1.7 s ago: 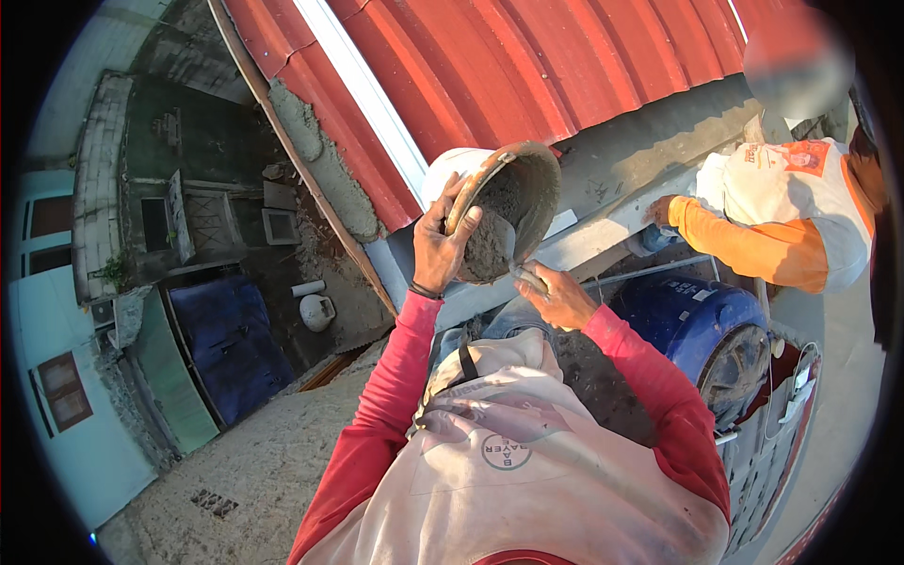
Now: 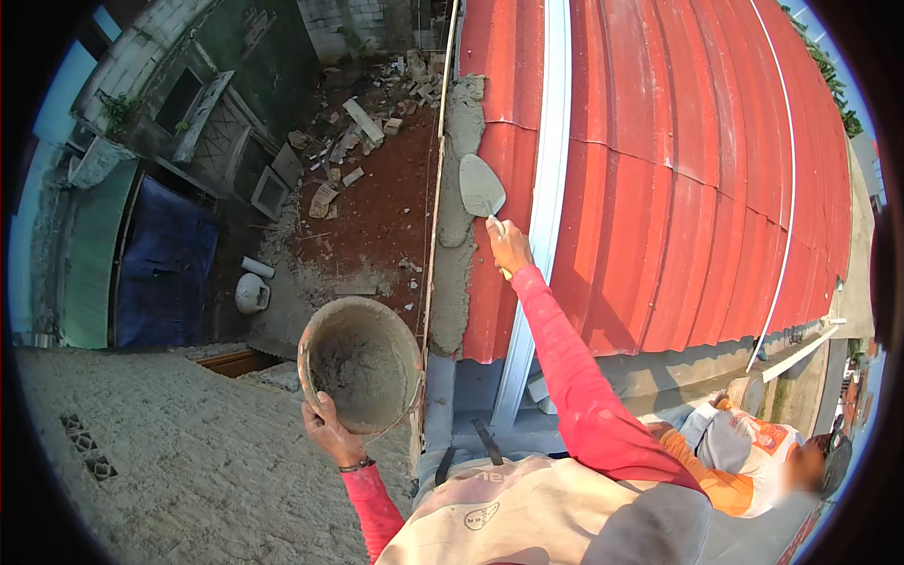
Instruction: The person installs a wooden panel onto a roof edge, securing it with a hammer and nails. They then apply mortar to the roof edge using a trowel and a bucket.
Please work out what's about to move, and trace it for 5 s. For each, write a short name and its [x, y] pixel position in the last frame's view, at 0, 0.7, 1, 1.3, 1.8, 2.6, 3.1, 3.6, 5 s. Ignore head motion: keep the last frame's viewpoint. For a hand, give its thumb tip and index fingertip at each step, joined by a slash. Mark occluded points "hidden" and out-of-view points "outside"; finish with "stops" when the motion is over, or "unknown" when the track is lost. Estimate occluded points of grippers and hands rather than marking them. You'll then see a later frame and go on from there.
round mortar bucket: [360, 366] [426, 306] [401, 284] [356, 304] [355, 351] [435, 359] [447, 368] [432, 264] [351, 310]
steel trowel with pale handle: [489, 209] [456, 364] [443, 337] [471, 115] [482, 102] [460, 351] [493, 372] [455, 325] [502, 199]
left hand: [318, 398]/[327, 403] [386, 320]/[373, 287] [335, 291]/[341, 301] [310, 328]/[317, 344] [310, 376]/[318, 382] [401, 371]/[380, 332] [409, 402]/[368, 399] [376, 255]/[377, 252] [303, 337]/[304, 326]
right hand: [489, 217]/[494, 230] [467, 375]/[474, 386] [476, 340]/[454, 354] [475, 133]/[477, 141] [488, 99]/[486, 116] [482, 385]/[482, 359] [488, 389]/[488, 375] [481, 328]/[458, 339] [512, 222]/[505, 224]

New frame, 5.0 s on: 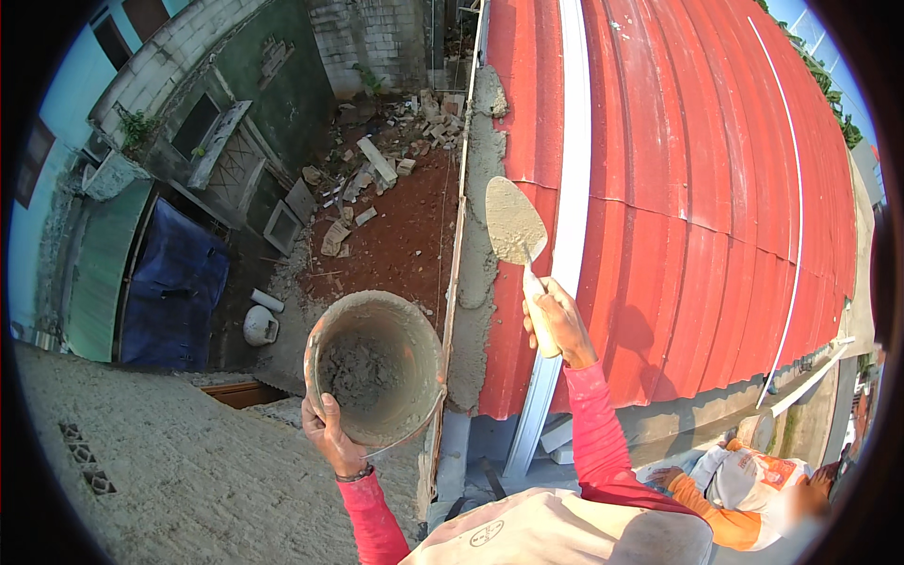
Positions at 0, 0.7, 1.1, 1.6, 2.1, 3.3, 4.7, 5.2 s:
round mortar bucket: [374, 369] [535, 502] [539, 540] [576, 513] [370, 352] [370, 365] outside outside
steel trowel with pale handle: [527, 261] [522, 448] [563, 415] [522, 434] [518, 242] [523, 234] [521, 458] [595, 420]
left hand: [326, 394]/[326, 382] [464, 428]/[460, 403] [497, 461]/[492, 429] [505, 428]/[461, 424] [316, 366]/[322, 373] [326, 387]/[320, 378] [460, 496]/[450, 459] [522, 557]/[492, 549]
right hand: [537, 285]/[529, 285] [555, 461]/[545, 443] [571, 445]/[577, 420] [544, 451]/[524, 442] [553, 249]/[527, 251] [529, 259]/[527, 267] [556, 475]/[541, 459] [593, 446]/[611, 410]

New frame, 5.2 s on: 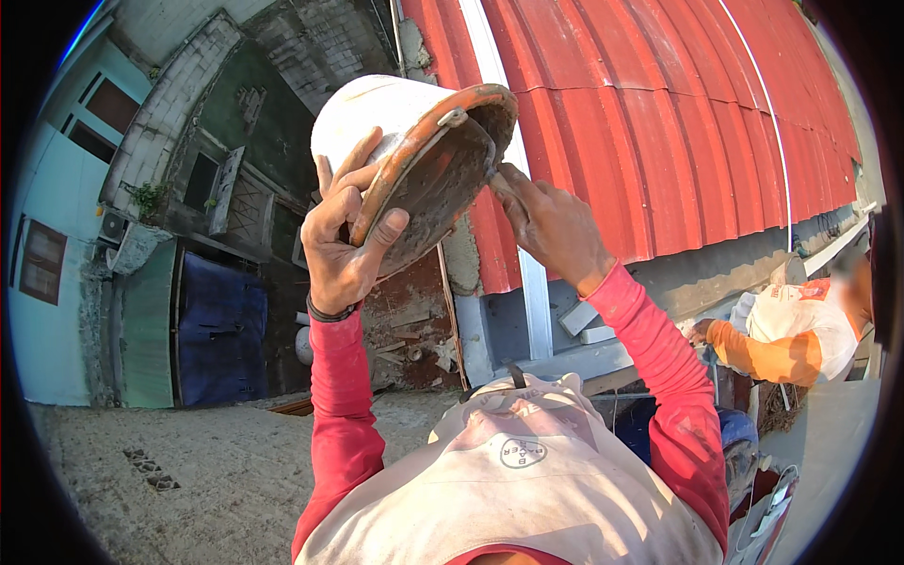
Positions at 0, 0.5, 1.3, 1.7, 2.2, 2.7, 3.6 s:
round mortar bucket: [417, 169] [421, 147] [345, 357] [373, 248] [652, 289] [715, 291] [691, 334]
steel trowel with pale handle: [493, 174] [442, 225] [453, 71] [598, 345] [617, 413] [633, 426] [632, 422]
left hand: [413, 215]/[388, 210] [397, 172]/[391, 175] [318, 384]/[330, 390] [326, 293]/[336, 294] [574, 266]/[569, 276] [666, 279]/[657, 292] [601, 310]/[595, 299]
right hand: [509, 200]/[502, 163] [472, 219]/[455, 241] [455, 80]/[458, 88] [586, 370]/[599, 373] [596, 431]/[600, 435] [617, 450]/[619, 450] [622, 460]/[627, 454]

